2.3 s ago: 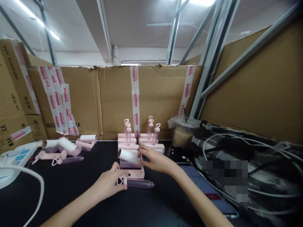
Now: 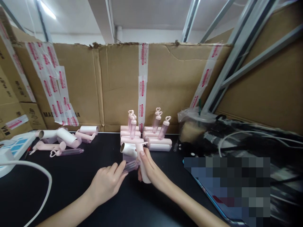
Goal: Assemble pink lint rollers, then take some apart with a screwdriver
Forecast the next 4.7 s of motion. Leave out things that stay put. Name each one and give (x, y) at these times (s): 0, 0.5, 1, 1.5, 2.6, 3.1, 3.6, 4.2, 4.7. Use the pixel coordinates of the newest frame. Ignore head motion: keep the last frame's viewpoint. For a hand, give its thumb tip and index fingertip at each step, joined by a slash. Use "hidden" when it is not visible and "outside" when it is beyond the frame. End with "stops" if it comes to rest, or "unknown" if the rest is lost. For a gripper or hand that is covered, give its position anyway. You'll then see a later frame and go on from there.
clear handle with pink heart loop: (129, 166) (129, 175) (119, 171) (93, 181) (108, 199) stops
pink roller frame: (143, 163) (140, 160) (136, 172) (115, 167) (129, 181) stops
white lint roll: (129, 149) (129, 149) (129, 149) (134, 152) (119, 164) (122, 178) (121, 175) (120, 171) (117, 162)
round pink end cap: hidden hidden hidden hidden hidden (122, 158) (131, 146) (117, 152) (108, 149)
left hand: (125, 173)/(125, 162) (132, 179)/(129, 185) (122, 174)/(119, 179) (102, 171)/(95, 176) (125, 165)/(122, 154) (129, 180)/(129, 165) (126, 175)/(123, 154) (125, 172)/(122, 148) (115, 151)/(113, 149)
right hand: (141, 152)/(137, 157) (138, 158)/(134, 157) (143, 149)/(136, 153) (135, 156)/(132, 146) (138, 154)/(135, 153) (124, 171)/(117, 156) (134, 147)/(127, 143) (140, 145)/(132, 140) (143, 159)/(135, 156)

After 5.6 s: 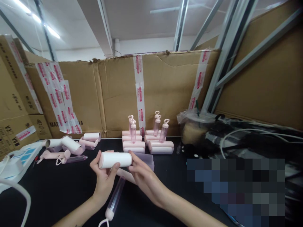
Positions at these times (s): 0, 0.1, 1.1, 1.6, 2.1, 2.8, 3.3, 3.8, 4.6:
clear handle with pink heart loop: (114, 201) (114, 201) (114, 201) (112, 200) (126, 202) (121, 199) (121, 201) (116, 199) (129, 208)
pink roller frame: (125, 175) (125, 175) (126, 175) (127, 175) (129, 181) (124, 177) (124, 181) (119, 176) (130, 187)
white lint roll: (116, 160) (116, 161) (125, 172) (140, 154) (133, 169) (126, 168) (125, 172) (121, 167) (131, 178)
round pink end cap: (101, 160) (102, 163) (116, 156) (129, 143) (118, 166) hidden hidden hidden hidden
round pink end cap: (132, 159) (131, 159) hidden hidden hidden (139, 170) (137, 174) (134, 168) hidden
left hand: (117, 161)/(100, 154) (118, 166)/(101, 159) (116, 162)/(119, 152) (124, 176)/(119, 160) (128, 182)/(122, 157) (118, 159)/(120, 160) (121, 161)/(122, 164) (117, 158)/(115, 160) (126, 168)/(126, 171)
right hand: (131, 167)/(125, 148) (129, 173)/(127, 147) (124, 181)/(123, 153) (141, 155)/(137, 143) (132, 174)/(126, 162) (136, 158)/(135, 172) (134, 162)/(143, 173) (141, 153)/(138, 162) (139, 157)/(131, 163)

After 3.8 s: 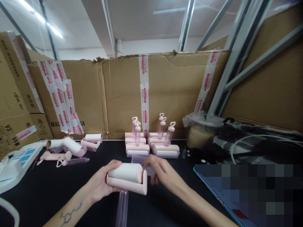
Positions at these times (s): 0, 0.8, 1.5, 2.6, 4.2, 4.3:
clear handle with pink heart loop: (122, 211) (136, 221) (165, 194) (144, 153) (117, 128) (118, 128)
pink roller frame: (126, 185) (139, 199) (135, 165) (141, 170) (119, 141) (119, 140)
white lint roll: (126, 172) (137, 185) (133, 158) (142, 180) (118, 146) (119, 145)
translucent purple roller cover: (141, 162) (141, 162) hidden (143, 188) (118, 149) (119, 148)
left hand: (121, 163)/(119, 165) (131, 174)/(131, 177) (114, 153)/(132, 161) (130, 192)/(129, 168) (113, 142)/(112, 138) (114, 143)/(113, 138)
right hand: (147, 158)/(144, 167) (146, 162)/(137, 168) (146, 166)/(139, 160) (144, 170)/(142, 167) (240, 198)/(235, 187) (240, 198)/(233, 186)

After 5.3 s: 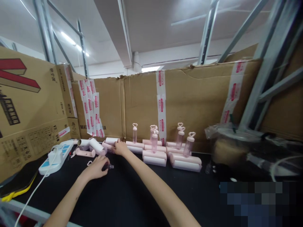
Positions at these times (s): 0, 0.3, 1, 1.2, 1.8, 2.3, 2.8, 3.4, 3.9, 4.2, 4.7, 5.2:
clear handle with pink heart loop: (105, 166) hidden hidden hidden hidden hidden (119, 184) (130, 184) (117, 174) (121, 158) (137, 168) (145, 180)
pink roller frame: (85, 153) (85, 153) (83, 152) (84, 153) (95, 166) (120, 167) (128, 172) (132, 167) (132, 167) (126, 158) (157, 169) (157, 179)
white lint roll: (97, 146) (97, 146) (98, 146) (98, 147) (105, 160) (130, 164) (141, 163) (144, 159) stops
translucent purple roller cover: (102, 152) (102, 152) (100, 154) (100, 156) (107, 175) (132, 180) (141, 179) (143, 176) stops
white lint roll: (112, 141) (112, 141) (113, 142) (112, 144) (120, 159) (149, 172) (176, 177) (180, 173) stops
pink roller frame: (108, 147) (107, 148) (109, 149) (108, 150) (117, 167) (146, 180) (160, 182) (156, 173) (157, 176) (169, 176) stops
translucent purple roller cover: (114, 144) (114, 144) hidden hidden hidden hidden (188, 192) (190, 180) stops
clear handle with pink heart loop: hidden hidden hidden hidden (117, 175) (144, 183) (154, 176) stops
left hand: (107, 168)/(109, 165) (98, 159)/(100, 155) (95, 159)/(99, 148) (94, 163)/(98, 150) (103, 180)/(111, 162) (132, 186)/(137, 167) (132, 172)/(138, 158) (138, 174)/(135, 170) (128, 170)/(126, 170) (124, 163)/(122, 163) (139, 173)/(140, 167) (145, 187)/(147, 177)
right hand: (113, 146)/(114, 142) (111, 148)/(112, 144) (111, 147)/(112, 142) (109, 150)/(109, 144) (113, 173)/(114, 159) (143, 177)/(141, 161) (178, 165)/(172, 163) (150, 184)/(149, 176) (154, 173)/(151, 174) (152, 174)/(148, 166) (160, 160)/(149, 162) (155, 173)/(149, 164)

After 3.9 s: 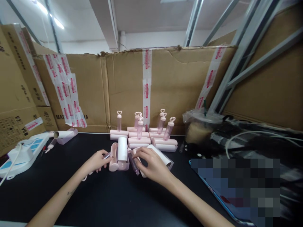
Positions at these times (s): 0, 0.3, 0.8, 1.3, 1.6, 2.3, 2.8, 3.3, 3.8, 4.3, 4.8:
clear handle with pink heart loop: (98, 164) (102, 148) (119, 157) (127, 167) (128, 172) (113, 158) (90, 164) (95, 174) (98, 175) stops
pink roller frame: (113, 158) (108, 147) (139, 155) (139, 165) (136, 160) (125, 152) (108, 154) (116, 170) (126, 185) stops
white lint roll: (123, 149) (123, 149) (123, 149) (123, 149) (123, 149) (123, 149) (125, 150) (135, 165) (138, 160) (120, 149) (131, 164)
translucent purple roller cover: (123, 165) (123, 165) (123, 165) (123, 165) (123, 165) (123, 165) (126, 165) (137, 177) (146, 175) stops
round pink end cap: hidden hidden hidden hidden hidden hidden hidden hidden hidden (140, 170) (138, 145)
pink roller frame: (138, 163) (150, 164) stops
left hand: (112, 158)/(109, 158) (108, 152)/(104, 152) (122, 160)/(123, 154) (127, 173)/(129, 163) (129, 178)/(131, 168) (118, 159)/(119, 150) (104, 155)/(105, 154) (112, 170)/(112, 166) (132, 166)/(129, 144) (123, 147)/(121, 141) (133, 160)/(132, 157)
right hand: (137, 158)/(133, 160) (135, 159)/(131, 153) (142, 145)/(131, 148) (137, 158)/(132, 150) (134, 165)/(130, 162) (148, 146)/(142, 141) (130, 168)/(130, 165) (153, 183)/(153, 176) (133, 160)/(132, 155) (139, 170)/(135, 164) (143, 145)/(138, 139)

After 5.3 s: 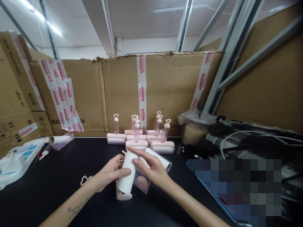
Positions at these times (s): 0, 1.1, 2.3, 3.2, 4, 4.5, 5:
clear handle with pink heart loop: (93, 180) (93, 180) (102, 160) (112, 189) (116, 201) (126, 203) (129, 205)
pink roller frame: (121, 194) (121, 194) (113, 160) (127, 164) (123, 175) (127, 179) (129, 182)
white lint roll: (128, 172) (120, 154) (140, 139) (134, 151) (125, 162) (126, 165) (126, 168)
round pink end cap: (132, 151) (105, 152) hidden hidden hidden hidden hidden
round pink end cap: (142, 182) hidden hidden hidden hidden (140, 169) (141, 173)
left hand: (132, 168)/(131, 162) (121, 155)/(107, 141) (111, 165)/(108, 137) (127, 164)/(121, 146) (118, 152)/(120, 153) (120, 156)/(124, 158) (121, 159)/(121, 160)

